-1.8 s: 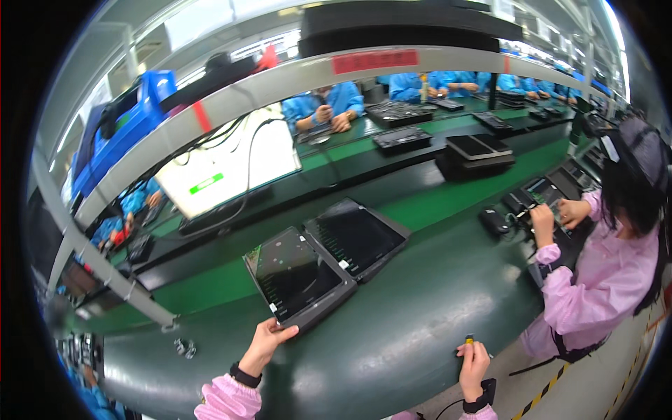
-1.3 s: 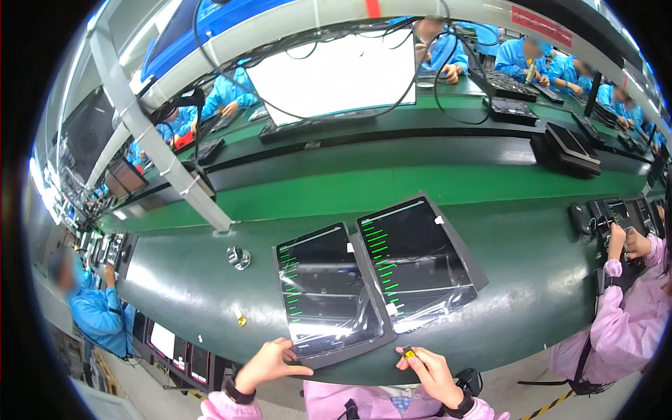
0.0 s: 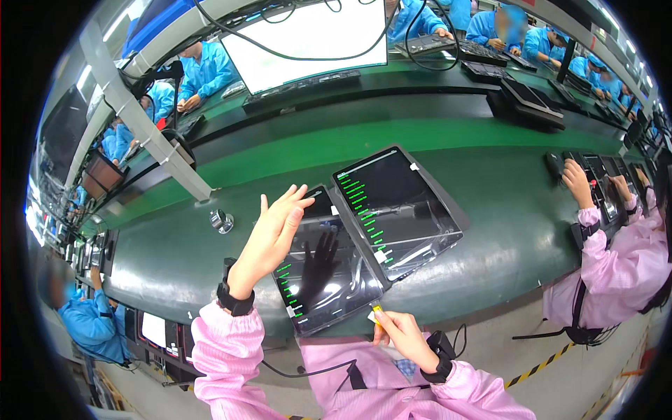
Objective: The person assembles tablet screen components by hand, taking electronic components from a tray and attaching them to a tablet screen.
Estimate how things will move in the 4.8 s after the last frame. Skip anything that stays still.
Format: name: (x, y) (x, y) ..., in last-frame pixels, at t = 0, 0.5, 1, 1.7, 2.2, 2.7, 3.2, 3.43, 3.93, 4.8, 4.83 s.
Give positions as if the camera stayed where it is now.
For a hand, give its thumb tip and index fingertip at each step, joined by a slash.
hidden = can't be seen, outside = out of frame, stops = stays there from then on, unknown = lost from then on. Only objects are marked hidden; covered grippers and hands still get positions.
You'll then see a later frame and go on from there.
small yellow dongle: hidden hidden (424, 287) (390, 297) (451, 258) (443, 256) (442, 250) (440, 247) (444, 245) (452, 275) (452, 275)
left hand: (297, 209)/(310, 201) (354, 306)/(357, 281) (372, 311)/(365, 289) (365, 310)/(364, 292) (384, 328)/(389, 297) (436, 334)/(449, 304) (456, 281)/(459, 255) (449, 254)/(442, 234) (445, 250)/(441, 236) (314, 310)/(308, 284) (294, 316)/(288, 293)
right hand: (378, 314)/(373, 332) (375, 305)/(384, 324) (427, 295)/(422, 301) (390, 299)/(390, 299) (458, 260)/(444, 270) (453, 258)/(439, 269) (448, 250)/(441, 266) (447, 243)/(443, 261) (455, 233)/(454, 234) (409, 260)/(399, 244) (405, 261)/(395, 245)

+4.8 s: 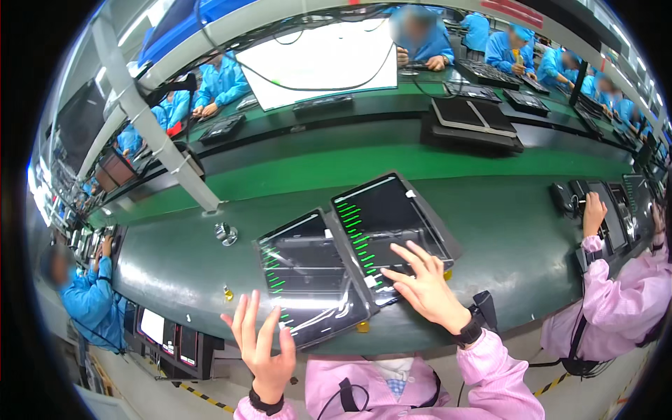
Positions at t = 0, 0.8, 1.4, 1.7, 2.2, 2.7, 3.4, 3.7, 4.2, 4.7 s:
left hand: (282, 330)/(278, 308) (255, 313)/(253, 293) (216, 272)/(212, 254) (247, 255)/(248, 245) (261, 228)/(269, 218) (265, 250)/(275, 251) (316, 345)/(324, 320) (333, 344)/(343, 322) (313, 326)/(324, 309) (292, 284)/(300, 272)
right hand: (396, 287)/(387, 271) (473, 238)/(472, 221) (507, 235)/(503, 227) (478, 221)/(475, 213) (416, 199)/(410, 190) (410, 224)/(408, 221) (455, 288)/(455, 260) (445, 290)/(450, 256) (440, 293)/(446, 257) (435, 268)/(432, 250)

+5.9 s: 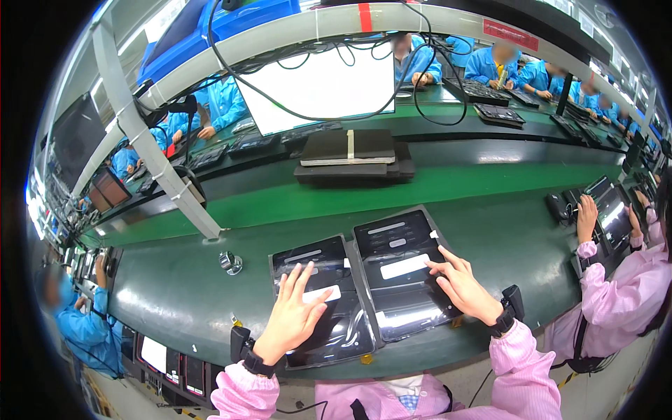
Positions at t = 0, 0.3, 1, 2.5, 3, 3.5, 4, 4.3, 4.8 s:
tablet with protective film: (321, 300) (321, 300) (321, 300) (321, 300) (340, 283) (388, 195) (378, 164) (318, 173) (318, 173)
tablet with protective film: (407, 273) (407, 273) (407, 273) (407, 273) (426, 264) (450, 188) (434, 164) (382, 165) (382, 165)
dark foam tray: (364, 290) (364, 290) (364, 290) (364, 290) (388, 277) (425, 193) (409, 165) (351, 171) (351, 171)
small yellow dongle: (366, 358) (366, 358) (366, 358) (370, 385) (474, 305) (471, 221) (450, 185) (454, 179) (425, 217)
left hand: (324, 306)/(333, 292) (332, 315)/(338, 296) (399, 318)/(402, 291) (330, 364)/(328, 332) (332, 351)/(318, 302) (368, 250)/(361, 207) (362, 211)/(356, 180) (323, 224)/(316, 204) (185, 276)/(175, 267)
right hand: (439, 281)/(430, 265) (450, 280)/(444, 270) (455, 320)/(450, 325) (376, 398)/(373, 398) (476, 311)/(472, 315) (475, 229)/(474, 231) (454, 192)/(453, 196) (457, 187)/(454, 187) (428, 225)/(422, 220)

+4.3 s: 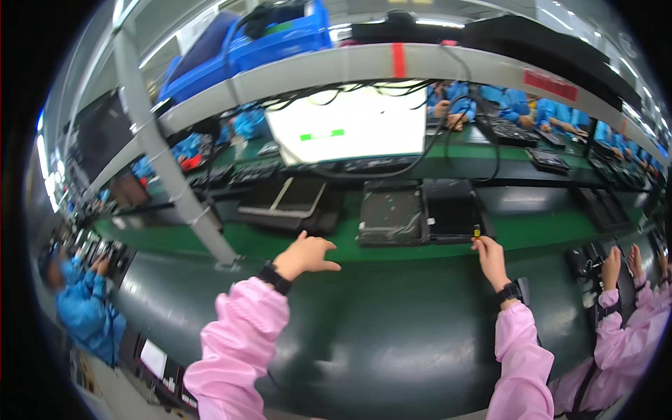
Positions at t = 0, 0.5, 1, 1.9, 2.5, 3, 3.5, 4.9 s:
small yellow dongle: (477, 233) (443, 273) (442, 278) (438, 280) (433, 282) (428, 280) (430, 294) (544, 288)
black two-compartment foam tray: (601, 208) (601, 208) (601, 208) (601, 208) (601, 208) (601, 208) (601, 208) (575, 208)
tablet with protective film: hidden hidden hidden hidden hidden hidden (636, 230) (563, 207)
tablet with protective film: hidden hidden hidden hidden hidden hidden (655, 237) (591, 205)
left hand: (337, 271)/(332, 248) (193, 299)/(184, 289) (247, 297)/(231, 277) (249, 299)/(235, 285) (305, 372)/(294, 369) outside outside (558, 245)/(557, 232)
right hand: (479, 240)/(475, 240) (445, 281)/(440, 275) (446, 284)/(441, 284) (440, 285)/(438, 286) (434, 288)/(429, 287) (426, 286)/(424, 286) (434, 297)/(432, 296) (534, 295)/(529, 296)

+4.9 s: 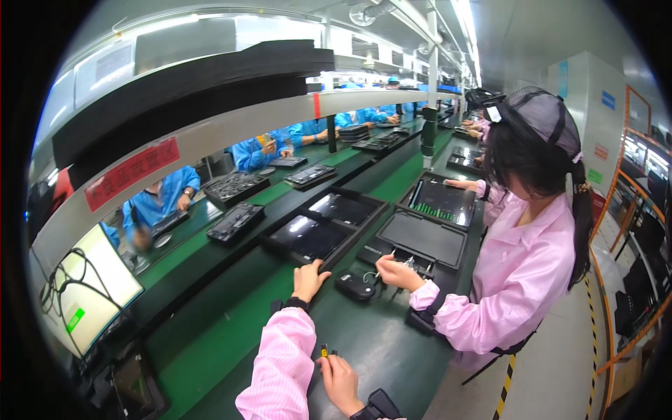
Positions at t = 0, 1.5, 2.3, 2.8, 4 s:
small yellow dongle: (324, 351) (322, 382) (331, 411) (331, 410) outside
black two-compartment foam tray: (324, 226) outside outside stops
tablet with protective film: (308, 237) outside outside outside outside
tablet with protective film: (342, 209) outside outside stops
right hand: (323, 360)/(322, 361) (330, 390)/(330, 393) (339, 415)/outside (340, 412)/outside outside

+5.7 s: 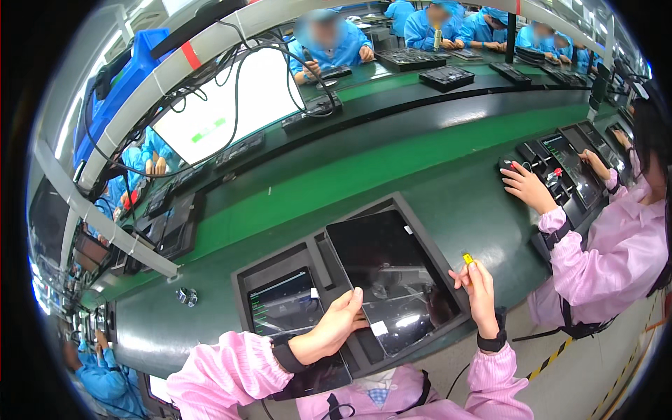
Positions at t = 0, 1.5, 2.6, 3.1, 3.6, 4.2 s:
small yellow dongle: (467, 258) (351, 385) (354, 380) (359, 387) stops
small yellow dongle: hidden hidden hidden (394, 386) (413, 386) (439, 376)
tablet with protective film: (392, 281) (396, 303) stops
left hand: (363, 289)/(373, 303) (291, 412)/(299, 402) (345, 388)/(344, 376) (284, 402)/(285, 389) (270, 383)/(273, 367) (263, 395)/(281, 380)
right hand: (472, 263)/(463, 276) (358, 388)/(347, 391) (363, 376)/(359, 375) (395, 390)/(390, 379) (412, 393)/(406, 397) (438, 380)/(429, 392)

